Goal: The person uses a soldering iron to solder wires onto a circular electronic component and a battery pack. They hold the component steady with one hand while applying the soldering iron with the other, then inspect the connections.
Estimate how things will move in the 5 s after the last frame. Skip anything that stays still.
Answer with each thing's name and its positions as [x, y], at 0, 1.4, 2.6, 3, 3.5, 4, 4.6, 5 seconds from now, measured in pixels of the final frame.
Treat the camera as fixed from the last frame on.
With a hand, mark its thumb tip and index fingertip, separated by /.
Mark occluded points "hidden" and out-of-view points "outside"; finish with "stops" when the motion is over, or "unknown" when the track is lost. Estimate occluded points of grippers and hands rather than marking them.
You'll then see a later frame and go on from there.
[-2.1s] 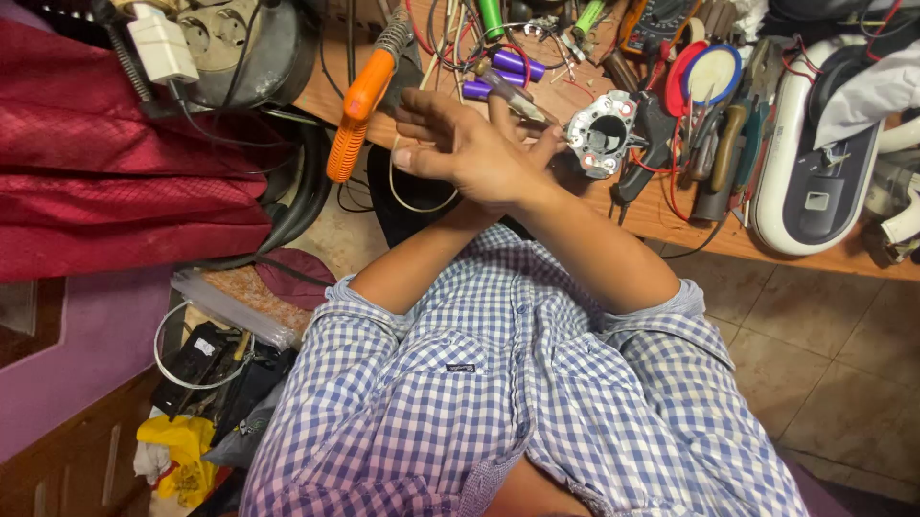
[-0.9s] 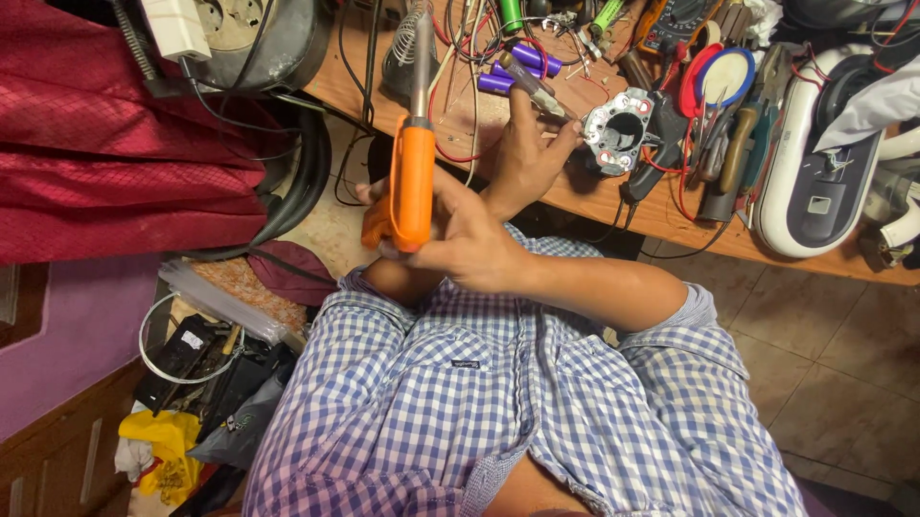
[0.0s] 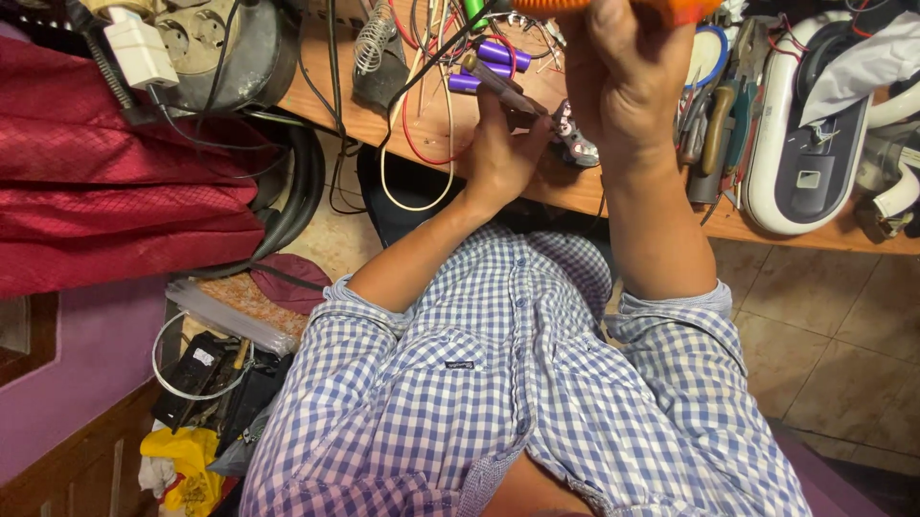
orange soldering iron: hidden [654, 206] [643, 209] [641, 213] [632, 220] [631, 221] stops

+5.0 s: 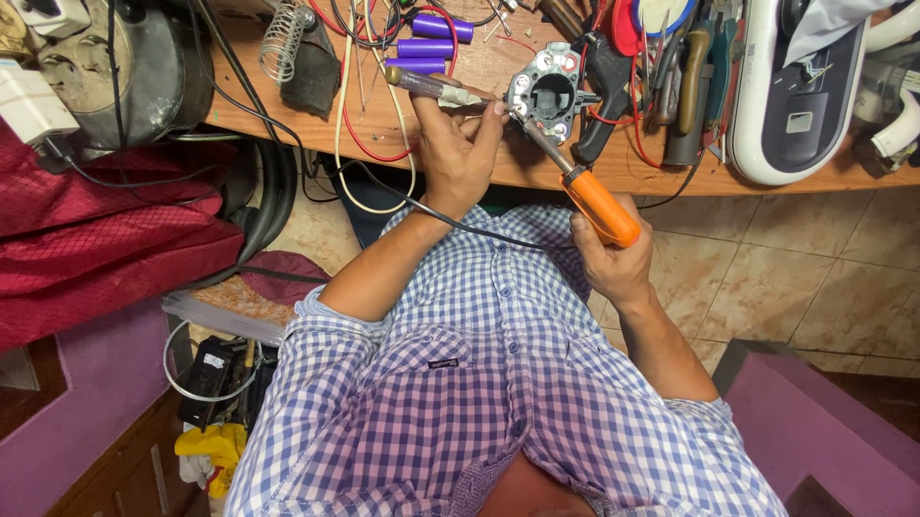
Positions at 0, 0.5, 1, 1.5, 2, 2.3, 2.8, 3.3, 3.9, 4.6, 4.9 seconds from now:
orange soldering iron: [597, 204] [599, 203] [626, 203] [625, 201] [621, 199] [620, 196] [618, 196] [616, 194] [619, 185] [623, 185] [652, 170]
clear-handled tester screwdriver: [447, 90] [449, 88] [455, 87] [455, 87] [452, 89] [450, 89] [450, 90] [447, 90] [404, 54] [412, 88] [387, 113]
left hand: [498, 111]/[457, 77] [500, 109]/[460, 77] [500, 108]/[461, 80] [499, 107]/[460, 77] [499, 107]/[459, 78] [497, 107]/[457, 75] [497, 105]/[456, 75] [492, 106]/[448, 68] [426, 103]/[388, 56] [452, 162]/[451, 131] [446, 225]/[447, 214]
right hand: [574, 219]/[584, 206] [576, 219]/[586, 203] [601, 219]/[613, 195] [598, 217]/[612, 189] [594, 215]/[608, 186] [593, 213]/[606, 186] [591, 213]/[605, 183] [589, 212]/[603, 180] [597, 204]/[599, 177] [598, 202]/[595, 200] [624, 188]/[612, 178]

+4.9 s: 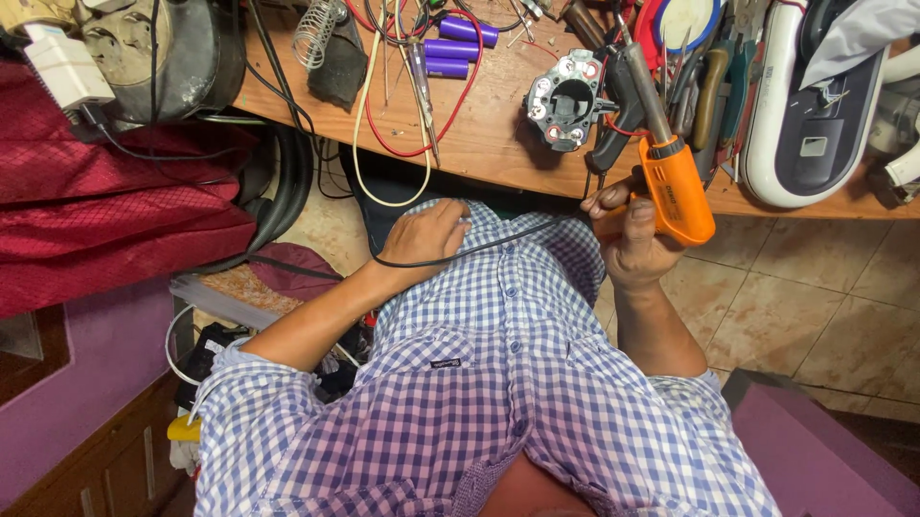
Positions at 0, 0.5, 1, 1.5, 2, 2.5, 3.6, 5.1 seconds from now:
orange soldering iron: [673, 184] [680, 181] [670, 186] [665, 180] [619, 168] [628, 155] [634, 176] [631, 186]
clear-handled tester screwdriver: [423, 98] [423, 98] [423, 98] [423, 98] [423, 98] [423, 98] [423, 98] [465, 67]
thin solder wire: hidden hidden hidden hidden [510, 155] [501, 151] [452, 189] [451, 183]
left hand: [463, 226]/[465, 215] [416, 129]/[422, 109] [421, 9]/outside outside [468, 124]/[467, 119] [452, 147]/[441, 158] [454, 107]/[441, 109] [462, 105]/[446, 87]
right hand: [645, 199]/[632, 189] [648, 201]/[635, 178] [638, 206]/[634, 175] [629, 202]/[641, 166] [564, 190]/[590, 151] [560, 181]/[579, 166] [601, 197]/[604, 176] [602, 205]/[609, 173]

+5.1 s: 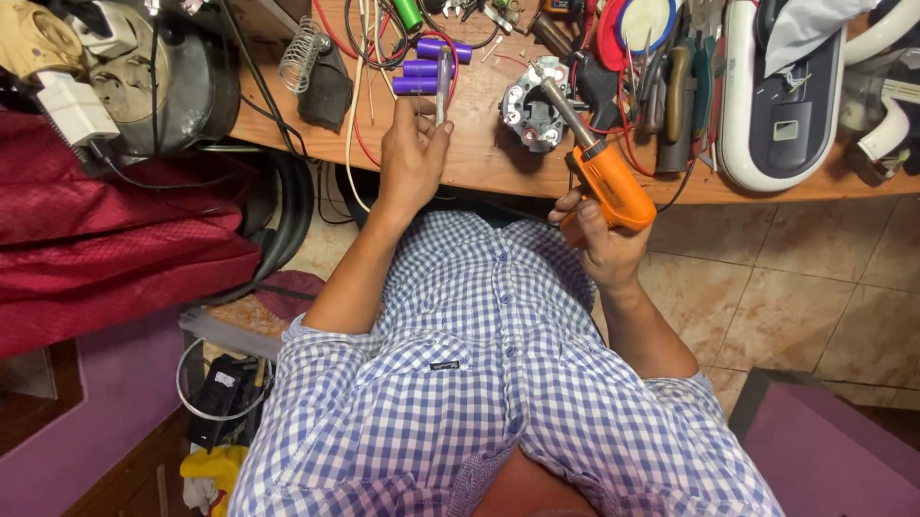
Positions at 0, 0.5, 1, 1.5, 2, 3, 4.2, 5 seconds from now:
thin solder wire: [443, 198] [452, 203] [454, 121] [473, 121] [476, 132] [485, 131] stops
left hand: [446, 126]/[430, 112] [462, 132]/[438, 103] [447, 125]/[458, 93] [469, 135]/[474, 125] [475, 137]/[479, 133] [483, 136]/[482, 132] stops
right hand: [584, 202]/[588, 172] [584, 206]/[583, 178] [583, 198]/[587, 172] [584, 198]/[590, 176] [587, 198]/[591, 183] [585, 208]/[586, 196] [583, 207]/[585, 202] [581, 209]/[583, 206]

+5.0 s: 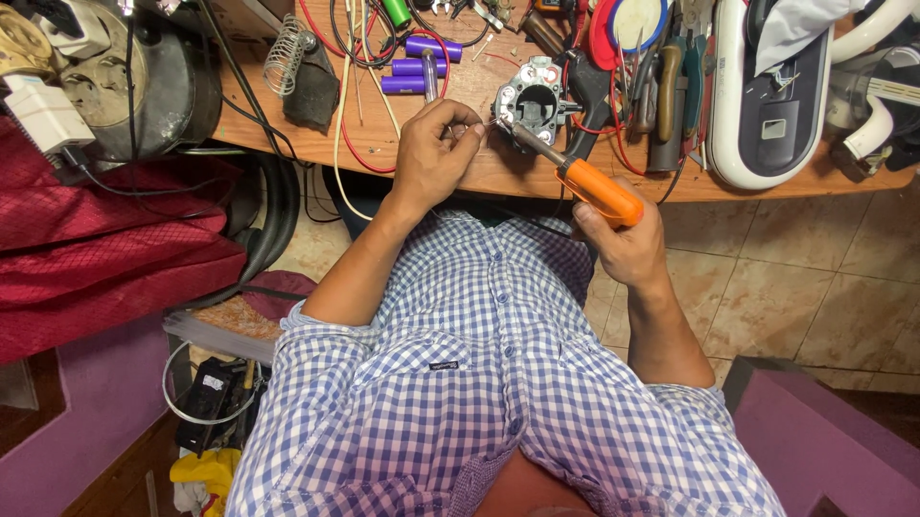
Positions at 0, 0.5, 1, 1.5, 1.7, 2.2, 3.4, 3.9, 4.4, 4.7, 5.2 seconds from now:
clear-handled tester screwdriver: [430, 78] [430, 78] [430, 78] [430, 78] [430, 78] [430, 78] [424, 73] [438, 92] stops
thin solder wire: [484, 125] [485, 126] [488, 124] [488, 124] [491, 124] [465, 104] hidden hidden hidden hidden hidden
left hand: [481, 130]/[480, 128] [482, 131]/[480, 129] [485, 132]/[483, 130] [486, 132]/[484, 133] [488, 131]/[486, 130] [460, 111]/[459, 106] [432, 103]/[409, 57] [446, 103]/[420, 71] [451, 104]/[428, 72] [453, 104]/[432, 79] [453, 105]/[435, 85]

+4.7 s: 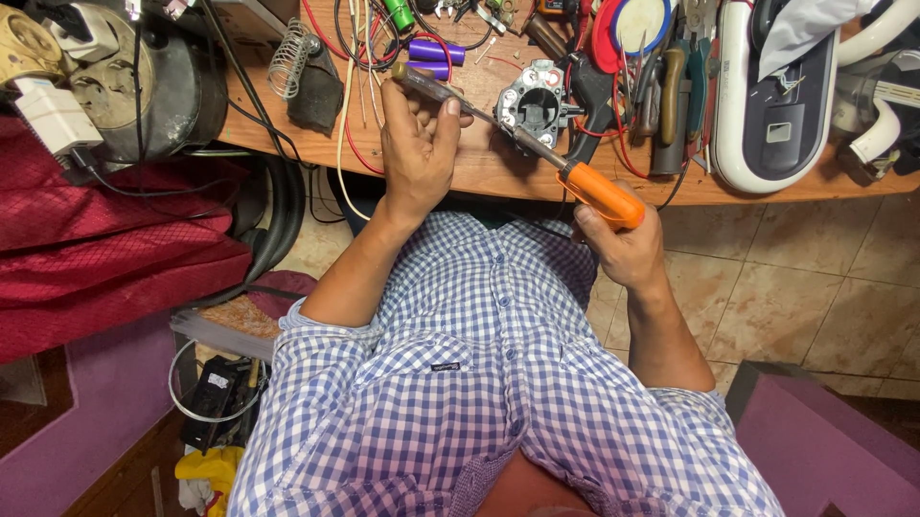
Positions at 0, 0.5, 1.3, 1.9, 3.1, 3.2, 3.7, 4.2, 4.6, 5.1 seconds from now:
orange soldering iron: [599, 192] [600, 192] [603, 190] [611, 190] [606, 188] [608, 186] [614, 177] [622, 169] stops
right hand: [581, 214]/[583, 194] [583, 214]/[583, 195] [587, 213]/[583, 194] [591, 210]/[592, 190] [588, 206]/[584, 187] [589, 205]/[585, 186] [596, 198]/[594, 182] [607, 188]/[603, 173] stops

